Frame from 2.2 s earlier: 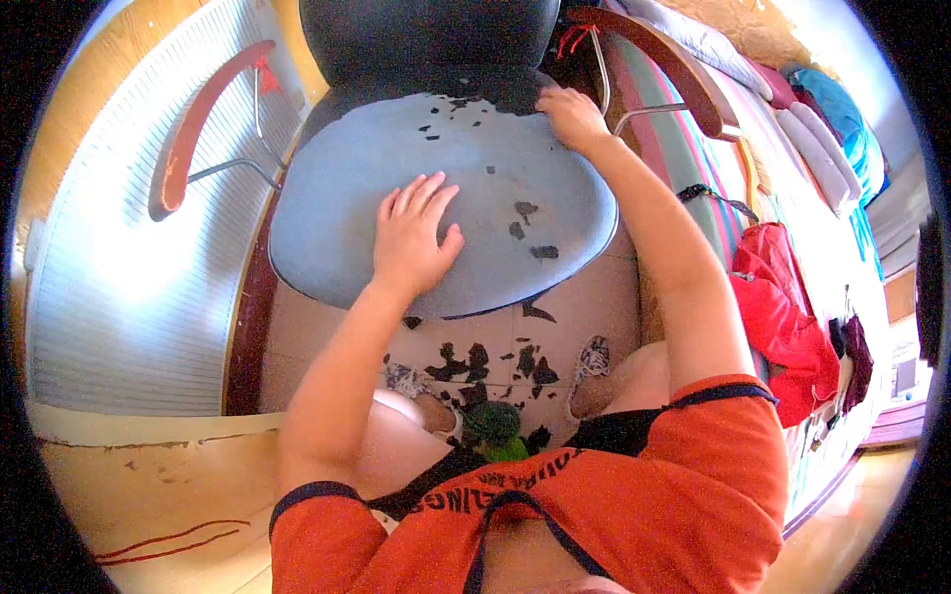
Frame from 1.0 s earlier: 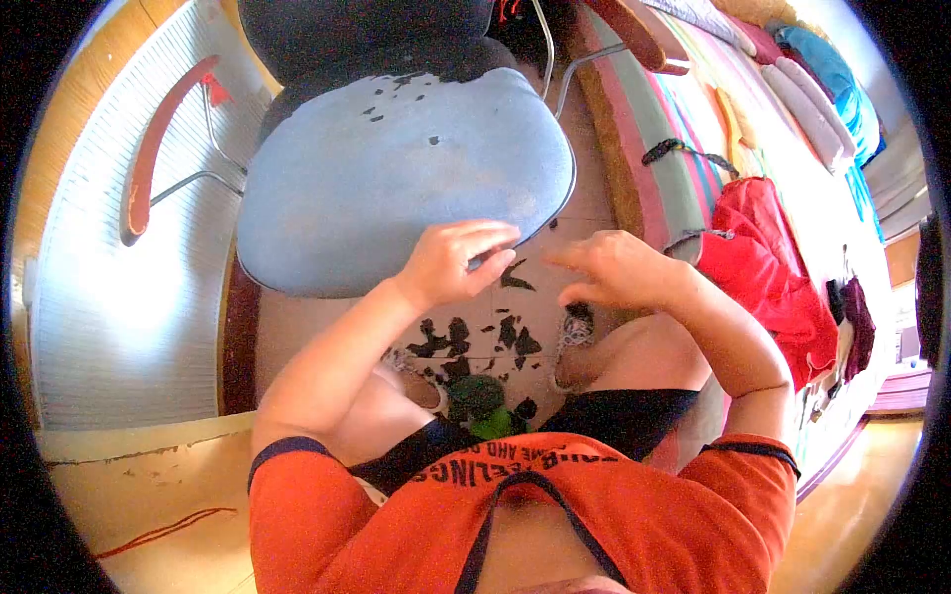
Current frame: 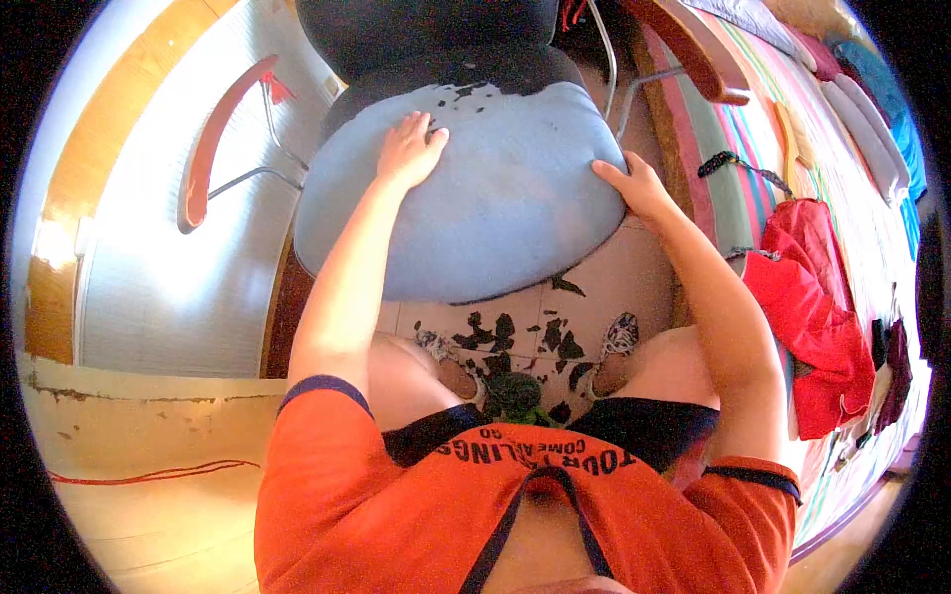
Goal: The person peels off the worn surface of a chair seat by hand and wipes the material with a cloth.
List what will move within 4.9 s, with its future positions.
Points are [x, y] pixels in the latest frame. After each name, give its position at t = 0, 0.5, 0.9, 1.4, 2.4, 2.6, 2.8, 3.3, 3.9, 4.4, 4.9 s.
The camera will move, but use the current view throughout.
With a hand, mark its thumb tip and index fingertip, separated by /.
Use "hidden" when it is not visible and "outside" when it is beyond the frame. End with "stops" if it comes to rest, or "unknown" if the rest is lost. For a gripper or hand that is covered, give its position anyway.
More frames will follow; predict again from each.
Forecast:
black office chair with worn blue seat: [461, 171] [457, 208] [468, 203] stops
left hand: [442, 131]/[423, 114] [438, 180]/[436, 166] [295, 356]/[293, 347] [251, 335]/[250, 320] [441, 372]/[440, 365] [447, 373]/[444, 363] [417, 333]/[415, 326] [411, 155]/[408, 143] [479, 120]/[478, 109] [475, 119]/[472, 114] [478, 119]/[467, 112]
right hand: [595, 164]/[616, 158] [603, 237]/[642, 225] [441, 179]/[438, 166] [432, 154]/[439, 151] [483, 130]/[485, 125] [490, 125]/[483, 117] [485, 123]/[483, 119] [458, 312]/[466, 300] [477, 267]/[489, 253] [494, 297]/[494, 285] [496, 315]/[491, 301]

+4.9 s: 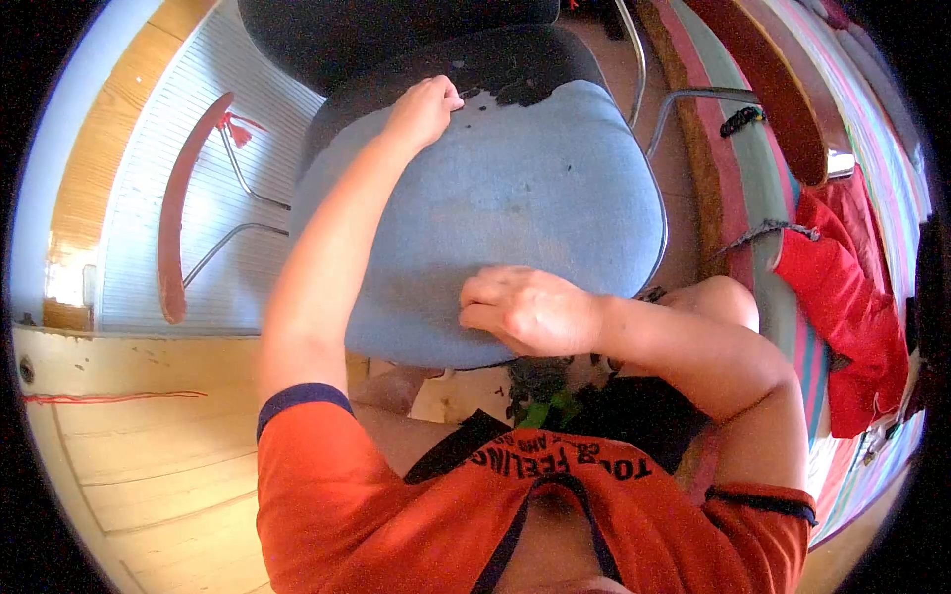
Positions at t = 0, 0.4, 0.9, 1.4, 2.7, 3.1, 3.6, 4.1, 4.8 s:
left hand: [461, 102]/[448, 95] [449, 103]/[446, 108] [460, 109]/[451, 104] [445, 116]/[426, 128] [477, 118]/[465, 126] [475, 98]/[470, 87] [477, 135]/[468, 128] [502, 107]/[507, 99] [513, 106]/[513, 93]
right hand: [496, 335]/[490, 321] [495, 338]/[489, 323] [494, 337]/[482, 324] [488, 336]/[482, 324] [468, 344]/[480, 329] [467, 343]/[481, 330] [469, 346]/[480, 333] [471, 340]/[482, 327] [452, 345]/[467, 331]

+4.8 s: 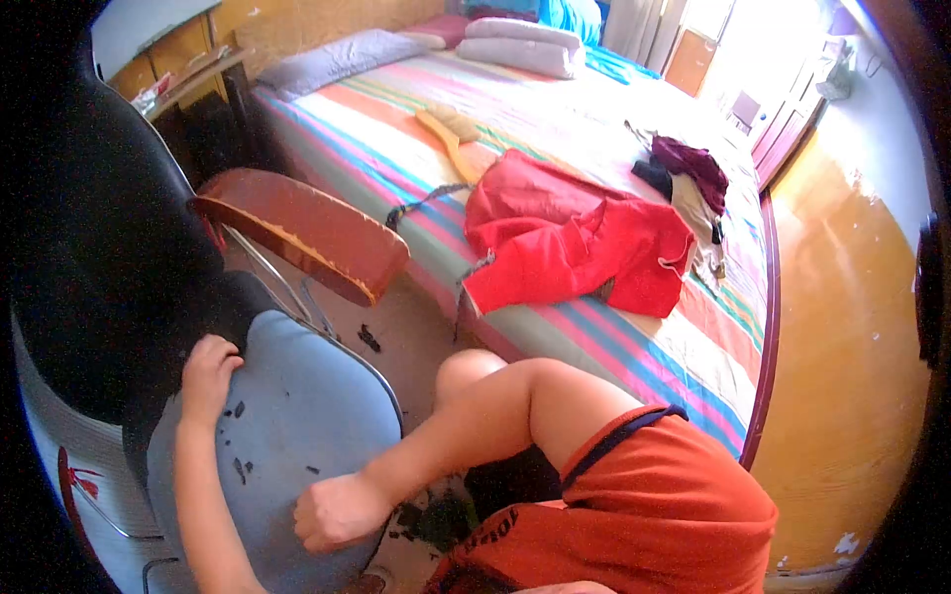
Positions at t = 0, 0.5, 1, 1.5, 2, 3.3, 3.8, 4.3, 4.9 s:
black office chair with worn blue seat: [267, 423] [267, 423] [267, 423] [267, 423] [267, 423] [252, 420] [251, 410] [241, 434] [229, 439]
left hand: [237, 363]/[231, 353] [225, 346]/[218, 346] [238, 339]/[233, 327] [213, 301]/[214, 298] [253, 314]/[244, 301] [261, 300]/[263, 302] [154, 296]/[155, 293] [237, 337]/[218, 324] [215, 329]/[201, 331]
right hand: [332, 553]/[331, 538] [337, 554]/[334, 540] [333, 546]/[330, 532] [324, 549]/[321, 535] [325, 555]/[319, 541] [290, 483]/[255, 430] [296, 482]/[261, 434] [293, 498]/[258, 449] [291, 500]/[257, 450]

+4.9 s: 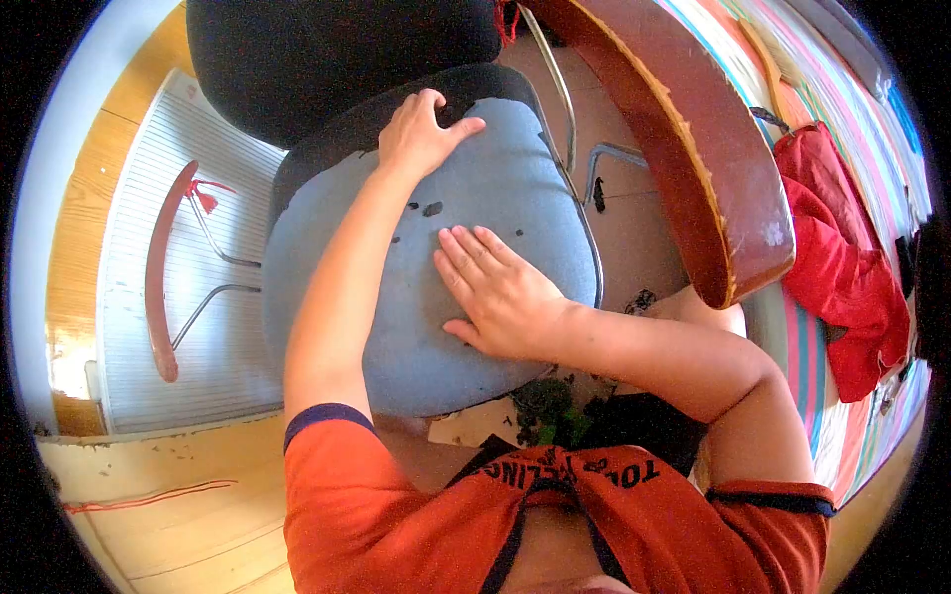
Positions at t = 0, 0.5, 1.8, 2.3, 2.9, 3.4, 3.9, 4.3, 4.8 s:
black office chair with worn blue seat: [428, 230] [433, 230] [432, 235] [460, 230] [459, 256] [470, 263] [468, 257] [459, 263] [428, 254]
left hand: [460, 104]/[438, 100] [382, 99]/[373, 113] [433, 154]/[423, 164] [544, 129]/[530, 112] [531, 120]/[511, 114] [528, 115]/[516, 118] [522, 118]/[508, 117] [537, 193]/[519, 197] [521, 446]/[506, 443]
right hand: [452, 323]/[448, 252] [463, 311]/[456, 243] [461, 314]/[454, 248] [466, 315]/[457, 247] [457, 326]/[451, 256] [467, 322]/[459, 254] [459, 322]/[452, 257] [463, 330]/[451, 269] [524, 213]/[539, 150]

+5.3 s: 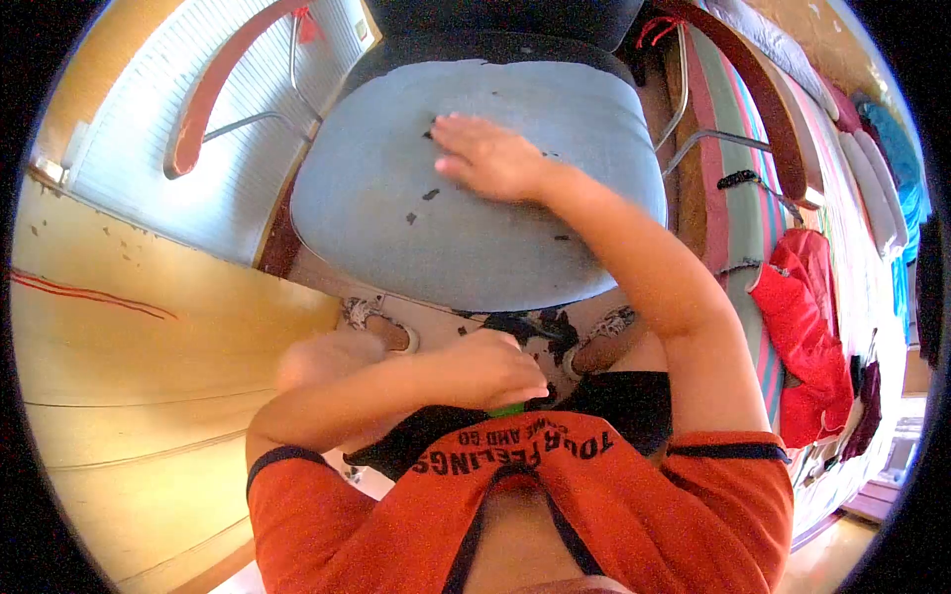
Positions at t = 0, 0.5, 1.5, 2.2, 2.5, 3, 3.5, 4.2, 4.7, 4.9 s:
black office chair with worn blue seat: [478, 163] [478, 163] [478, 163] [478, 163] [466, 166] [457, 165] [447, 163] [447, 152] [451, 169] [443, 168]
left hand: [531, 406]/[529, 395] [440, 145]/[442, 123] [493, 283]/[486, 203] [484, 243]/[473, 219] [470, 229]/[450, 171] unknown
right hand: [443, 168]/[441, 131] [534, 169]/[531, 131] [496, 96]/[500, 70] [555, 177]/[544, 167] [369, 129]/[362, 116] [343, 120]/[344, 116] [348, 113]/[347, 108] outside [346, 142]/[333, 132] [343, 140]/[339, 134]

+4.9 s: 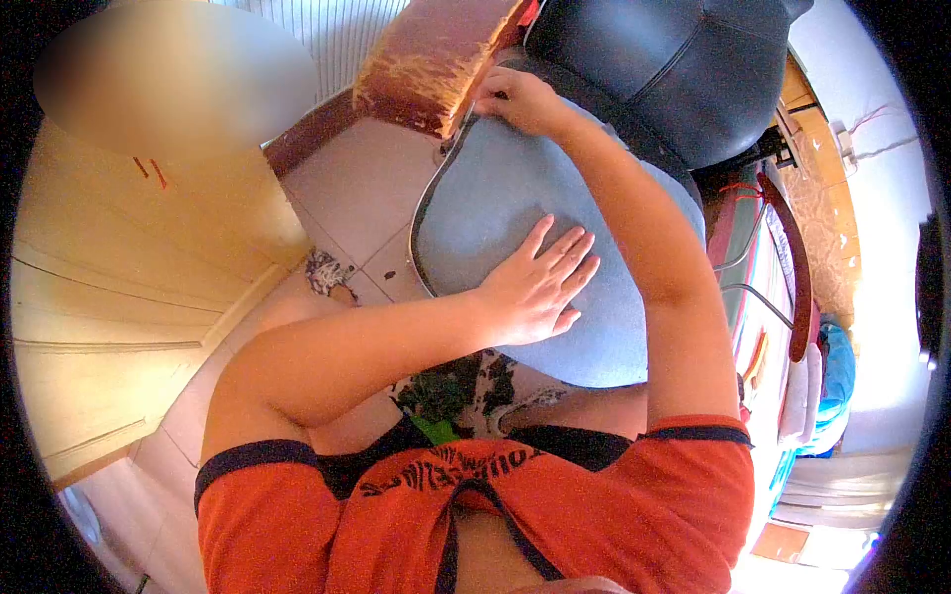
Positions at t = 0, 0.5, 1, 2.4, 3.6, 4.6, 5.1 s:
black office chair with worn blue seat: [565, 215] [565, 209] [568, 228] [553, 226] [613, 257] [577, 230] [601, 206]
left hand: [575, 312]/[594, 259] [577, 325]/[598, 270] [581, 337]/[604, 282] [582, 333]/[604, 285] [547, 390]/[535, 372] [634, 249]/[612, 207] [636, 202]/[626, 160]
right hand: [477, 109]/[474, 99] [597, 45]/[597, 42] [477, 131]/[470, 123] [492, 101]/[496, 99] [567, 355]/[551, 382] [619, 155]/[627, 145] [665, 137]/[665, 130]

